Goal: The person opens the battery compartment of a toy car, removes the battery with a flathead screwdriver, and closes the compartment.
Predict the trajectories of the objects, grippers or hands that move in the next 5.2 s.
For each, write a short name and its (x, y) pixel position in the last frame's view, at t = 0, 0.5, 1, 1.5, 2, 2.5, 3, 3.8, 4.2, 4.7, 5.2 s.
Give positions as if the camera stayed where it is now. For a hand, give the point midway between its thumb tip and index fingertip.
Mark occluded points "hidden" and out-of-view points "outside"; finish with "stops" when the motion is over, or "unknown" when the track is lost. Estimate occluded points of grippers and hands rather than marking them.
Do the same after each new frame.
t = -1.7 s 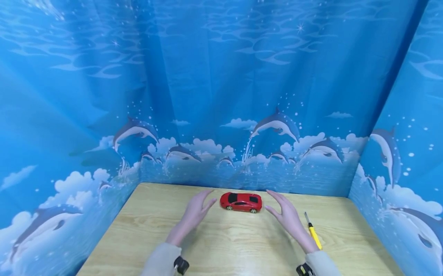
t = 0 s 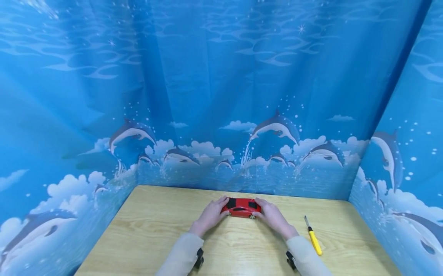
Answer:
red toy car: (241, 207) (240, 209) (240, 212) (240, 215) (241, 218) (241, 221) (241, 222) (241, 224) (241, 225) (241, 228) (240, 232)
left hand: (229, 205) (228, 208) (228, 211) (228, 214) (227, 217) (227, 219) (227, 221) (227, 223) unknown
right hand: (253, 206) (253, 208) (253, 212) (253, 215) (254, 217) (254, 220) (254, 221) (255, 224) (254, 225) (254, 227) (255, 231)

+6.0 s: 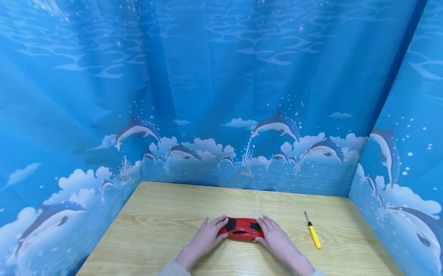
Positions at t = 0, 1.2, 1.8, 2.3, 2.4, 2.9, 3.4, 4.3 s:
red toy car: (242, 229) (240, 232) (241, 233) (241, 233) (240, 233) (241, 217) (244, 206) (243, 213)
left hand: (227, 228) (227, 231) (224, 232) (224, 232) (225, 232) (223, 215) (224, 199) (222, 203)
right hand: (255, 229) (256, 235) (255, 237) (256, 237) (256, 237) (260, 216) (268, 201) (265, 206)

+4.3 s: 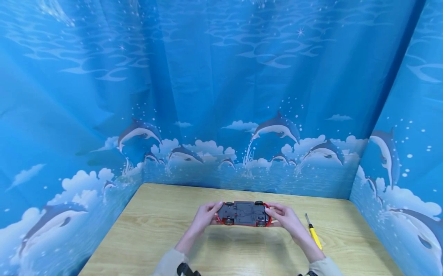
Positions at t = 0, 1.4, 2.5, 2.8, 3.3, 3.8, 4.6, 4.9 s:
red toy car: (244, 214) (244, 236) stops
black battery cover: (244, 213) (244, 234) stops
left hand: (223, 204) (223, 229) (223, 225) (228, 225) (234, 239) (234, 240) (232, 243) (233, 245)
right hand: (266, 207) (263, 233) (263, 235) (262, 233) (262, 233) (262, 232) (249, 219) (238, 221)

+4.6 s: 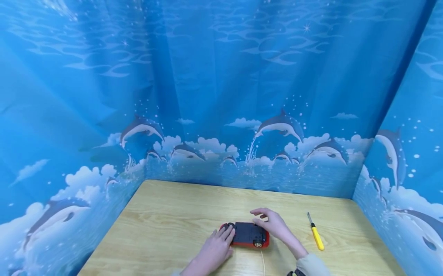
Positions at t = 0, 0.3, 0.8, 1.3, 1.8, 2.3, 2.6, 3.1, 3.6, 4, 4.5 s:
black battery cover: (244, 233) (244, 233) (244, 233) (243, 235) (242, 236) (243, 236) (244, 235) (242, 231) (240, 226) (244, 221) (258, 214)
right hand: (251, 218) (240, 219) (235, 226) (235, 227) (235, 227) (235, 226) (235, 225) (236, 222) (238, 215) (242, 211) (260, 205)

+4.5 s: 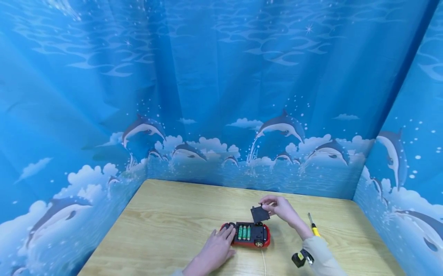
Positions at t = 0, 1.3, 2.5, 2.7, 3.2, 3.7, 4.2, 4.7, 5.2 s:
black battery cover: (260, 214) (287, 225) (287, 229) stops
right hand: (261, 205) (290, 219) (284, 214) (277, 210) (260, 211) (253, 225) (253, 230) (252, 234) (252, 234)

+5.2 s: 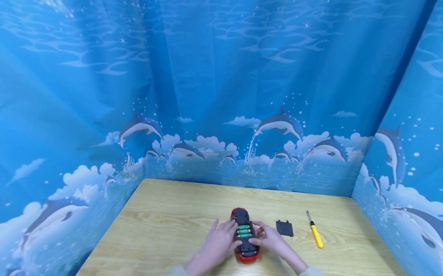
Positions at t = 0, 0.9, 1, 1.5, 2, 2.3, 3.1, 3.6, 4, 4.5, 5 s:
yellow-handled screwdriver: (315, 230) (315, 230) (315, 230) (315, 230) (315, 230) (315, 230) (314, 232) (306, 221) (294, 217) (280, 216) (269, 216)
right hand: (250, 232) (254, 222) (256, 220) (276, 209) (302, 209) (310, 215) (313, 227) (304, 215) (292, 211) (277, 211) (265, 214)

